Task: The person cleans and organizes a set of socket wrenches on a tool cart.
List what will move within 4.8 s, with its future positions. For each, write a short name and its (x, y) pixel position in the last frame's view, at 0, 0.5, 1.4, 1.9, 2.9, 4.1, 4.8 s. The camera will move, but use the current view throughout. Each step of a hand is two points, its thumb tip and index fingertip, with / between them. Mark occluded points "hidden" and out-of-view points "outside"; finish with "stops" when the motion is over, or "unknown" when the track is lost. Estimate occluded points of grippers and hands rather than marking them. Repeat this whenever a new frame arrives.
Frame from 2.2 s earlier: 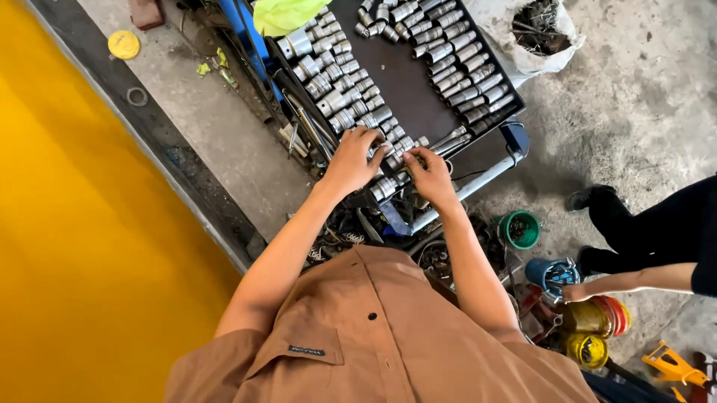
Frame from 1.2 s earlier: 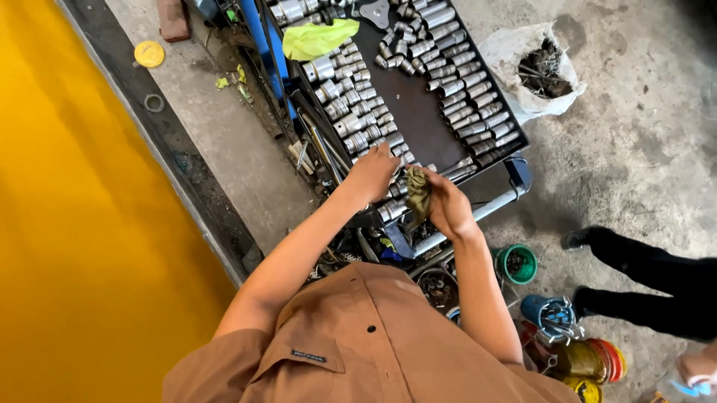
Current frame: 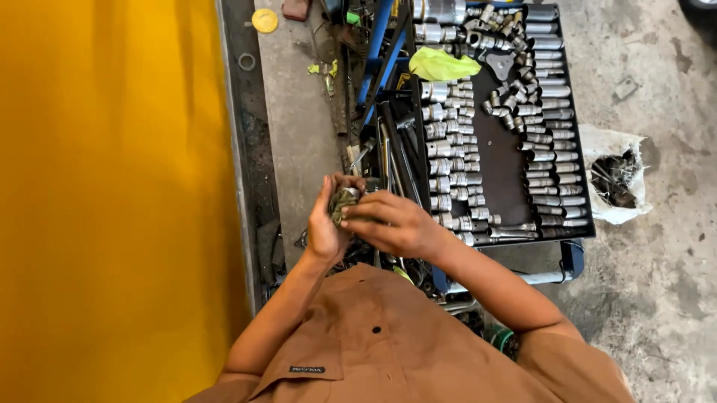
olive-green cleaning rag: (342, 208) (338, 218) (350, 188) (346, 229) (336, 225) (390, 203) (464, 198)
short chrome socket: (350, 195) (329, 199) (333, 201) (330, 210) (324, 235) (400, 215) (465, 181)
left hand: (323, 174)/(347, 184) (299, 184)/(335, 183) (337, 215)/(340, 179) (351, 233)/(342, 194) (343, 251)/(339, 233) (401, 233)/(394, 214) (461, 197)/(466, 166)
right hand: (356, 229)/(345, 223) (342, 235)/(335, 227) (362, 194)/(354, 176) (359, 234)/(347, 225) (354, 229)/(328, 221) (409, 190)/(387, 209) (460, 185)/(465, 184)

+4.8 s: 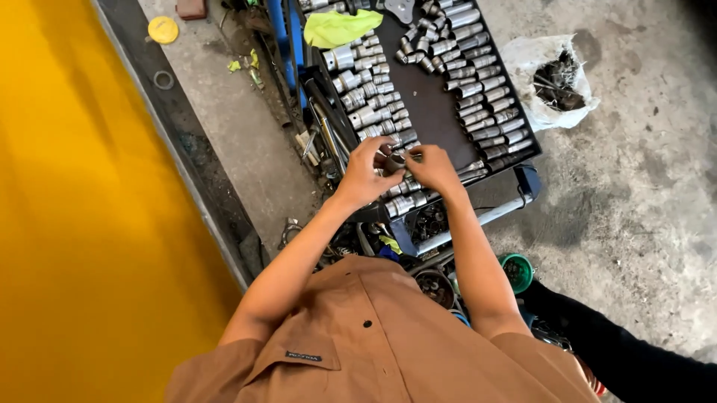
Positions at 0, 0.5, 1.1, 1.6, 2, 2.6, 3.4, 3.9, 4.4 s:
olive-green cleaning rag: (406, 173) (455, 153) (478, 160) (364, 179) (257, 224) (263, 195) (269, 222) (279, 232) (284, 205)
short chrome socket: (392, 162) (406, 161) (420, 175) (412, 181) (404, 187) stops
stepped chrome socket: hidden (443, 137) (459, 146) (348, 179) (311, 201) (238, 243) (264, 230) (259, 236) (247, 222)
left hand: (402, 174)/(396, 141) (412, 170)/(410, 151) (412, 167)/(416, 162) (344, 163)/(359, 167) (244, 211)/(279, 200) (200, 238)/(227, 215) (274, 225)/(263, 208) (297, 245)/(271, 215) (256, 233)/(236, 215)
right hand: (406, 156)/(412, 152) (453, 133)/(449, 138) (468, 142)/(465, 148) (355, 177)/(354, 175) (289, 228)/(264, 221) (272, 209)/(265, 206) (281, 246)/(257, 229) (293, 247)/(268, 237) (293, 191)/(267, 190)

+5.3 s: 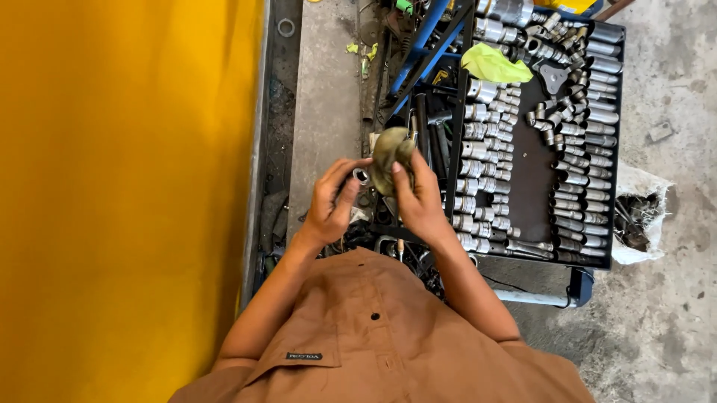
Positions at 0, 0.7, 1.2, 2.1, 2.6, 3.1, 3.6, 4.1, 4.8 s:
olive-green cleaning rag: (390, 156) (347, 202) (359, 193) (412, 178) (481, 207) (507, 208) (507, 194) (507, 180) (507, 190)
stepped chrome socket: (360, 176) (354, 172) (350, 170) (406, 169) (472, 174) (498, 190) (495, 183) (496, 198) (496, 198)
left hand: (363, 183)/(368, 161) (327, 163)/(350, 156) (336, 159)/(353, 151) (389, 172)/(401, 174) (436, 176)/(442, 179) (476, 170)/(480, 171) (462, 176)/(464, 177) (452, 175)/(454, 175) (434, 169)/(437, 170)
right hand: (396, 162)/(388, 153) (362, 209)/(356, 206) (367, 207)/(366, 200) (406, 199)/(406, 190) (466, 188)/(469, 186) (496, 191)/(497, 194) (493, 186)/(494, 187) (492, 170)/(501, 173) (513, 167)/(504, 168)

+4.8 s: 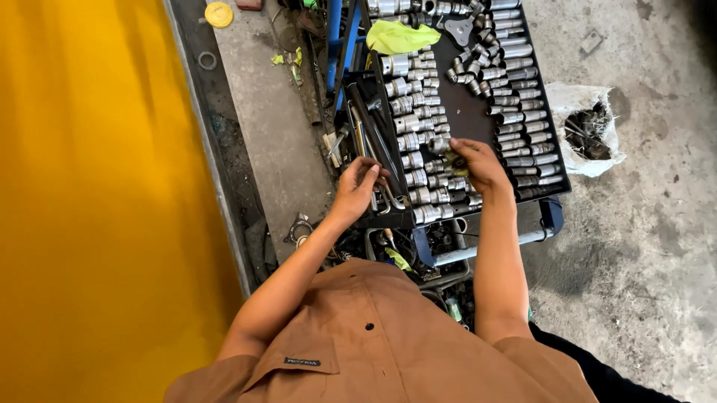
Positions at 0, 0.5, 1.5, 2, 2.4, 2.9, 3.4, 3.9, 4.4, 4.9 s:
olive-green cleaning rag: (457, 163) (394, 188) (299, 194) (312, 185) (302, 198) (294, 200) (299, 205) (286, 201) (306, 181) (313, 182)
wide chrome socket: (440, 146) (362, 187) (327, 190) (307, 192) (299, 180) (283, 203) (287, 202) (292, 200) (305, 196) (313, 209)
left hand: (376, 168)/(379, 167) (353, 169)/(372, 181) (287, 180)/(308, 174) (300, 178)/(305, 170) (277, 177)/(301, 176) (274, 197)/(276, 173) (281, 194)/(294, 174) (257, 193)/(296, 173) (288, 201)/(300, 163) (335, 224)/(316, 186)
right hand: (455, 140)/(448, 142) (377, 174)/(376, 178) (309, 200)/(293, 188) (321, 187)/(314, 175) (307, 204)/(299, 195) (291, 199)/(286, 187) (296, 222)/(285, 196) (306, 210)/(290, 205) (313, 181)/(306, 171) (325, 184)/(320, 171)

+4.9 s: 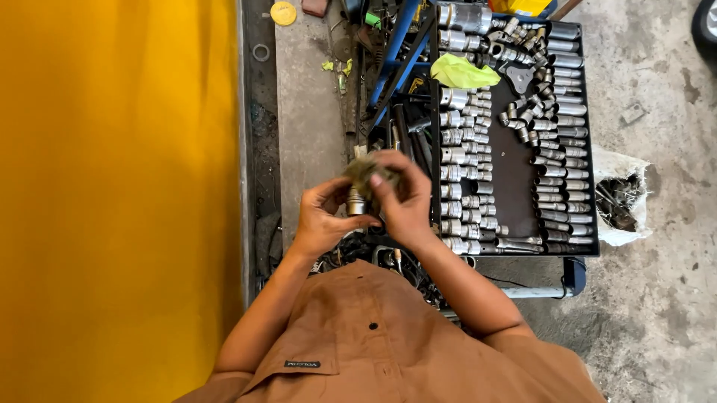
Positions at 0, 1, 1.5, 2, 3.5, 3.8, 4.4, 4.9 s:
olive-green cleaning rag: (367, 175) (364, 182) (356, 207) (363, 193) (364, 180) (383, 165) (393, 173) (475, 196)
wide chrome socket: (356, 203) (374, 206) (357, 225) hidden (345, 197) (342, 180) (365, 187) (442, 205)
left hand: (373, 221)/(362, 181) (367, 213)/(369, 205) (349, 220)/(348, 221) (356, 217)/(347, 184) (348, 189)/(350, 180) (340, 184)/(340, 178) (370, 189)/(377, 181) (433, 199)/(442, 200)
right hand: (378, 179)/(377, 166) (377, 184)/(373, 174) (357, 201)/(353, 208) (388, 173)/(383, 174) (357, 182)/(356, 190) (396, 173)/(382, 168) (391, 175)/(384, 158) (472, 198)/(472, 183)

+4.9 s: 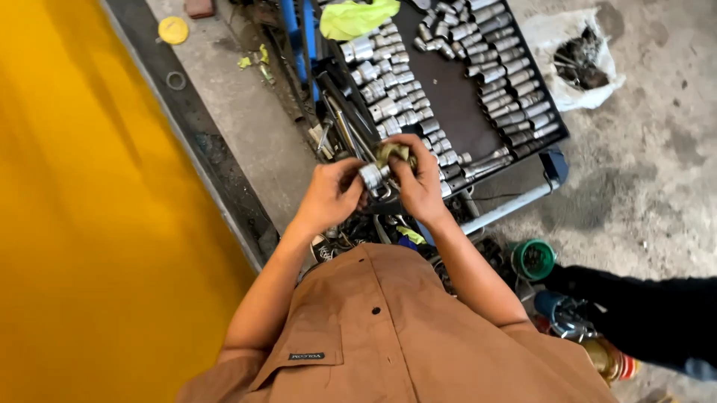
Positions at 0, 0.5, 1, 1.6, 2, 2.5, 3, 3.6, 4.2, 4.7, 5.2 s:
olive-green cleaning rag: (395, 154) (463, 156) (461, 141) (441, 144) (445, 146) (447, 149) (363, 183) (238, 233) (250, 248) (305, 208) (304, 207)
wide chrome socket: (372, 176) (442, 141) (435, 127) hidden hidden hidden hidden hidden hidden hidden hidden
chrome socket: hidden hidden hidden hidden hidden (436, 120) (339, 180) hidden hidden (314, 218) (307, 234)
left hand: (359, 174)/(370, 170) (449, 139)/(441, 156) (452, 126)/(429, 127) (423, 124)/(428, 114) (412, 115)/(412, 111) (429, 129)/(427, 122) (347, 194)/(337, 186) (232, 221)/(249, 209) (242, 223)/(283, 226) (282, 214)/(312, 219) (297, 204)/(326, 212)
right hand: (394, 158)/(387, 143) (449, 151)/(456, 158) (444, 144)/(459, 122) (429, 142)/(445, 141) (438, 147)/(446, 141) (467, 134)/(452, 136) (346, 161)/(354, 190) (239, 261)/(222, 237) (258, 255)/(254, 250) (310, 189)/(304, 197) (307, 210)/(291, 198)

